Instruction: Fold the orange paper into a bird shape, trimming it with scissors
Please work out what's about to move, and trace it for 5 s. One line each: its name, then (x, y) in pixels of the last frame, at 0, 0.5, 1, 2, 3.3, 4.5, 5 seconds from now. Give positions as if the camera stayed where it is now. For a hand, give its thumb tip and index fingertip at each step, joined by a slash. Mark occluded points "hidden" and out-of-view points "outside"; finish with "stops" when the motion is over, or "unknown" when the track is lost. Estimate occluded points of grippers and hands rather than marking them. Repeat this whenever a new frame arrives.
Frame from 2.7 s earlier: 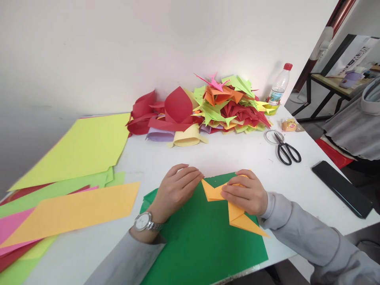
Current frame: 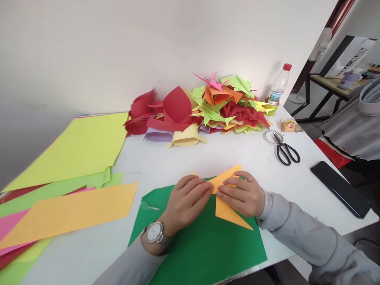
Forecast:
orange origami bird: (224, 194) (223, 203) (227, 205) (230, 205) (229, 207) (206, 198) (204, 180)
left hand: (208, 191)/(215, 194) (207, 192)/(215, 191) (199, 184)/(208, 183) (194, 176)/(203, 175) (210, 196)/(220, 195) (202, 194)/(212, 187) (211, 184)/(208, 184)
right hand: (225, 195)/(219, 198) (226, 195)/(222, 200) (226, 198)/(221, 202) (231, 197)/(223, 200) (227, 193)/(220, 195) (234, 174)/(230, 175) (240, 160)/(235, 173)

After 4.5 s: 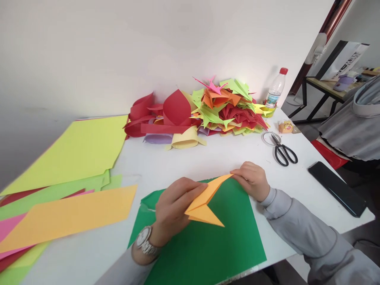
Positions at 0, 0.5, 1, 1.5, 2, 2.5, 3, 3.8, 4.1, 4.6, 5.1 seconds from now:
orange origami bird: (205, 199) (204, 181) (204, 180) (207, 183) (213, 183) (213, 177) (215, 175) (204, 181) (207, 181) (219, 180) (222, 182)
left hand: (202, 195)/(211, 188) (210, 185)/(208, 185) (210, 183)/(207, 183) (209, 180)/(206, 188) (212, 181)/(207, 197) (210, 179)/(214, 182) (212, 182)/(217, 181) (200, 178)/(209, 185) (208, 177)/(215, 178) (196, 175)/(193, 165) (222, 195)/(225, 188)
right hand: (233, 175)/(229, 176) (238, 161)/(234, 175) (234, 164)/(232, 172) (229, 172)/(231, 176) (230, 169)/(235, 174) (224, 176)/(227, 175) (227, 174)/(230, 172) (212, 214)/(207, 185) (216, 204)/(212, 187) (230, 179)/(229, 162) (228, 181)/(226, 181)

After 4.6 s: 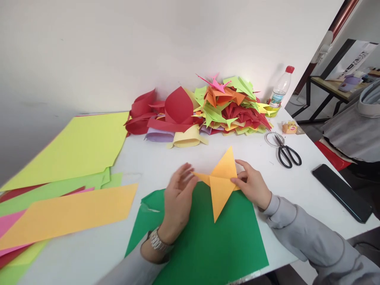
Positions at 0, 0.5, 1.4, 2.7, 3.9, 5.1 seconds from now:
orange origami bird: (221, 180) (224, 183) (222, 183) (218, 174) (221, 166) (200, 169)
left hand: (198, 175)/(195, 166) (224, 196)/(227, 189) (223, 198)/(219, 189) (203, 185)/(211, 179) (194, 170)/(200, 164) (211, 178)/(211, 187)
right hand: (232, 180)/(232, 163) (230, 182)/(228, 182) (234, 190)/(228, 185) (236, 178)/(243, 178) (230, 182)/(228, 176) (220, 196)/(224, 195)

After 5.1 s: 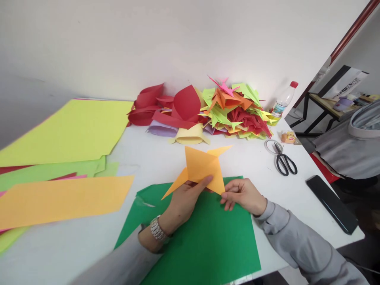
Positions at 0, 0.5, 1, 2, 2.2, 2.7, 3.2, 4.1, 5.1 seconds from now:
orange origami bird: (202, 167) (194, 159) (189, 156) (175, 147) (173, 147) (175, 148) stops
black-handled scissors: (283, 159) (283, 159) (281, 159) (220, 189) (219, 192) (216, 194) (215, 195) (216, 195) (219, 195)
left hand: (213, 177)/(210, 187) (205, 168)/(201, 179) (202, 164)/(199, 177) (189, 158)/(190, 166) (188, 158)/(191, 158) (189, 159)/(193, 160) stops
right hand: (220, 196)/(222, 195) (259, 158)/(260, 157) (284, 165)/(287, 166) (225, 189)/(217, 197) (225, 193)/(216, 201) (222, 196)/(215, 202) (221, 198)/(215, 203) (220, 197)/(216, 202) (218, 194)/(220, 201)

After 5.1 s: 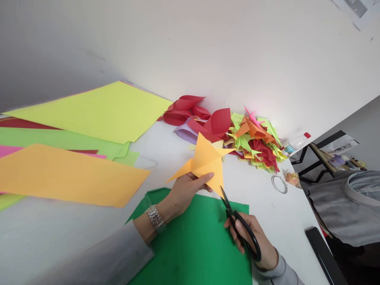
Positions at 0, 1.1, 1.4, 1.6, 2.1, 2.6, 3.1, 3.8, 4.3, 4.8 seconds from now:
right hand: (233, 221)/(225, 230) (232, 221)/(226, 231) (232, 220)/(226, 231) (232, 220)/(226, 231) (232, 221)/(227, 232) (232, 222)/(228, 233) (232, 222)/(229, 235) (231, 224)/(232, 235) stops

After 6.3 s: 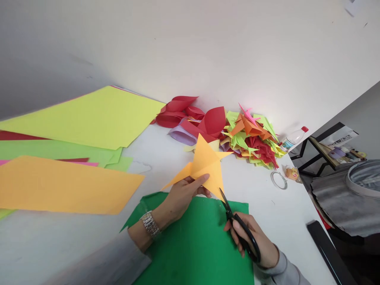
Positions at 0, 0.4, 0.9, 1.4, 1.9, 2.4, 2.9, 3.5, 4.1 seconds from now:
orange origami bird: (206, 164) (208, 166) (212, 169) stops
left hand: (213, 176)/(206, 189) (214, 177)/(205, 190) (217, 180)/(209, 192) (217, 181)/(209, 192) (218, 180)/(209, 191) (217, 180)/(208, 191) (221, 183)/(213, 195) stops

